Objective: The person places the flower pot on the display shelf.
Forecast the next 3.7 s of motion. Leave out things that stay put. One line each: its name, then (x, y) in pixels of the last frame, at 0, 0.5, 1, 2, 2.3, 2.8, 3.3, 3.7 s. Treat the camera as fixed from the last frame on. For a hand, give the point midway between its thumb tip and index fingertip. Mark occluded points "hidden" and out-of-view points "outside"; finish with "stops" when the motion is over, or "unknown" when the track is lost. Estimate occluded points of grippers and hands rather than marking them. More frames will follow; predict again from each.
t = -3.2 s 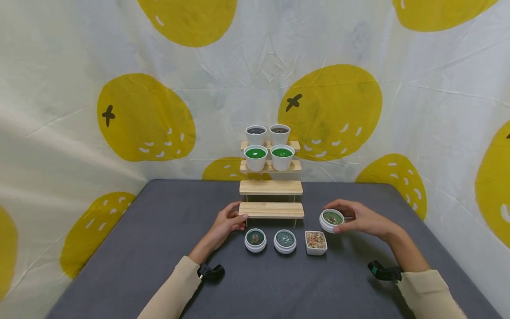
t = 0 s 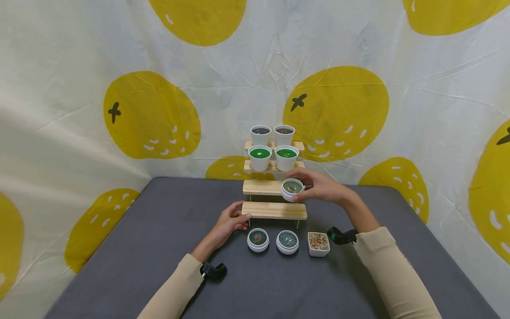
round white pot with olive-green filling: (292, 190) (283, 181) (275, 178) (262, 182) stops
right hand: (294, 188) (287, 179) (278, 177) (267, 180) stops

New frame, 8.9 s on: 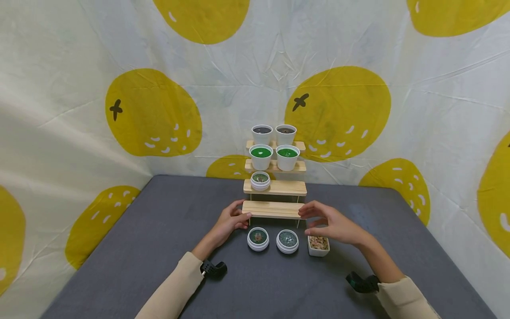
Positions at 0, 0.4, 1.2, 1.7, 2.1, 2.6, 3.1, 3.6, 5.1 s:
right hand: (307, 222) (311, 226) (314, 233) (316, 239) (319, 244) (320, 245) (320, 246) (319, 246) (316, 236)

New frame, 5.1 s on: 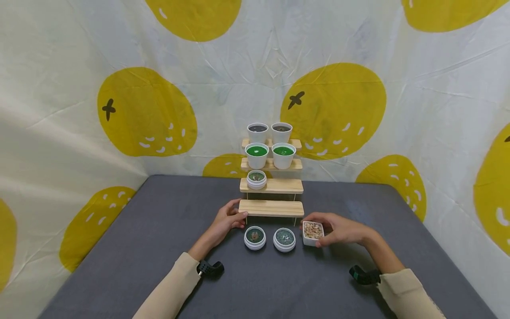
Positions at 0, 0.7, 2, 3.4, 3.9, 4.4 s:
square white pot with pebbles: (312, 233) (304, 217) (289, 213) stops
right hand: (313, 234) (304, 218) (289, 214) stops

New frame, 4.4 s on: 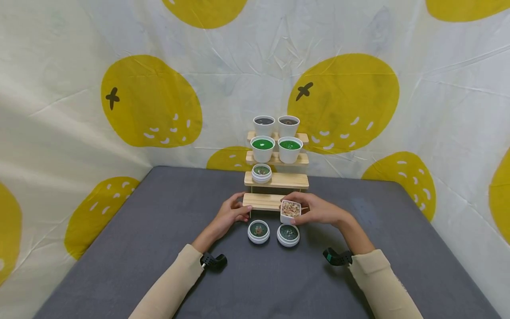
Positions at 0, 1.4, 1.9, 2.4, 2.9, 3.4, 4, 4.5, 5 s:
square white pot with pebbles: (290, 211) (288, 214) (287, 214) (290, 201) (290, 173) stops
right hand: (291, 211) (289, 213) (288, 214) (291, 201) (294, 173) (300, 170) (308, 175) (303, 211) (295, 230)

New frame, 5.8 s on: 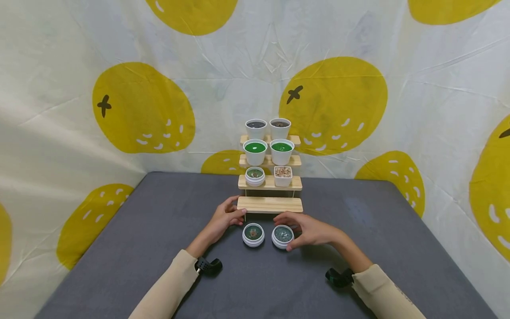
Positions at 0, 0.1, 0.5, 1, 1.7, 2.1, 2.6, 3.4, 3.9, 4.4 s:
round white pot with blue-green filling: (282, 237) (283, 236) (283, 236) (282, 236) (282, 233) (282, 230) (283, 229) (275, 218) (264, 199) (259, 198)
right hand: (285, 235) (285, 235) (284, 236) (285, 238) (283, 236) (284, 233) (283, 232) (274, 221) (263, 201) (261, 198)

